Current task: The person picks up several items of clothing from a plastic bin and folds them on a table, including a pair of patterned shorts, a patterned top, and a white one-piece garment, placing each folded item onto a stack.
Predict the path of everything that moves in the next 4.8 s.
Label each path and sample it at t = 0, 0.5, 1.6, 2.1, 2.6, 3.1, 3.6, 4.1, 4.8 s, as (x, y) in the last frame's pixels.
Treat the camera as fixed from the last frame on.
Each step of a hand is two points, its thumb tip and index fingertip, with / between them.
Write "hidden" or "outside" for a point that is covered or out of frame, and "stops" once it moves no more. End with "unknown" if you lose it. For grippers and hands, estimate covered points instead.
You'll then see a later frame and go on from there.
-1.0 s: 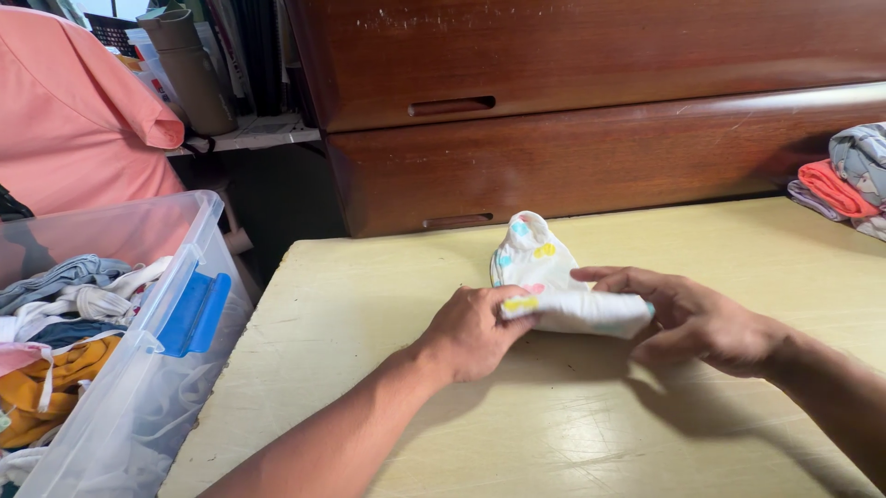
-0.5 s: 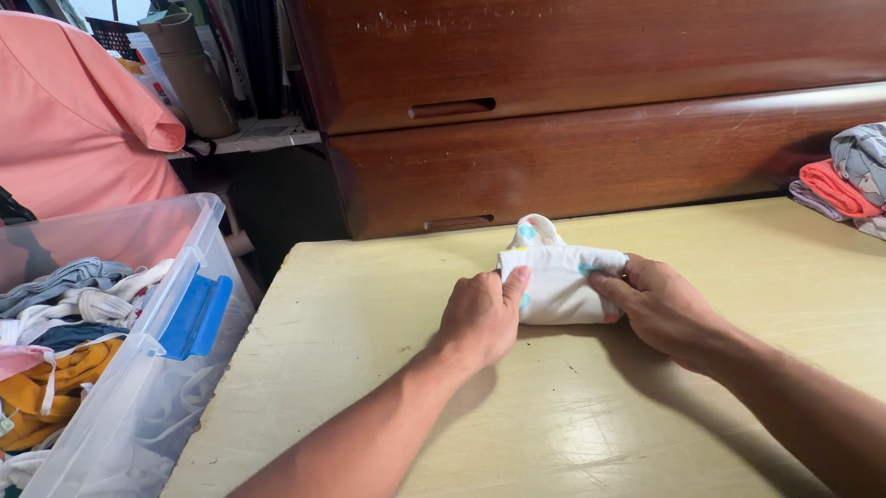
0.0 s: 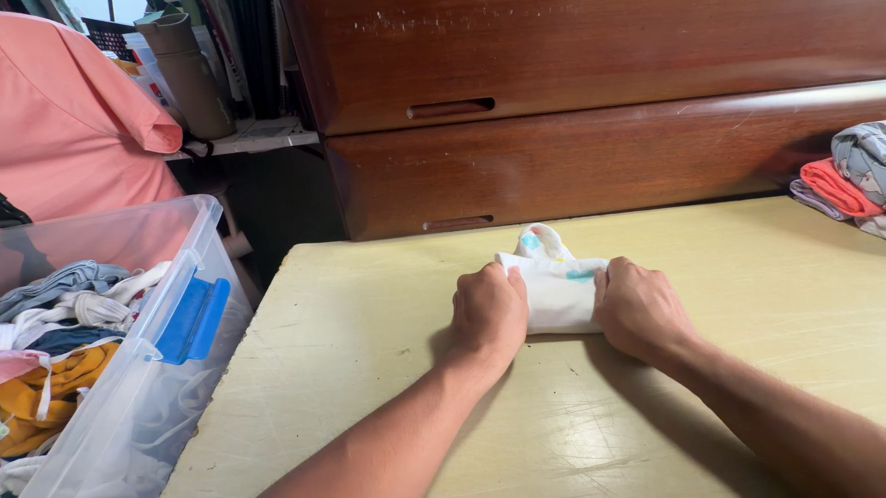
white garment with colorful prints: (556, 288) (561, 298) (553, 289) (537, 256) (529, 266) (541, 260) (703, 260) outside outside
left hand: (517, 270)/(509, 291) (524, 277)/(546, 260) (565, 362)/(545, 287) (520, 236)/(504, 247) (505, 257)/(504, 232) (521, 295)/(510, 267) (667, 287)/(667, 259) (749, 267)/(714, 232) (753, 270)/(716, 237)
right hand: (598, 268)/(613, 292) (591, 282)/(580, 264) (591, 303)/(575, 285) (551, 242)/(570, 241) (547, 244)/(569, 254) (561, 263)/(580, 238) (695, 277)/(710, 250) outside outside

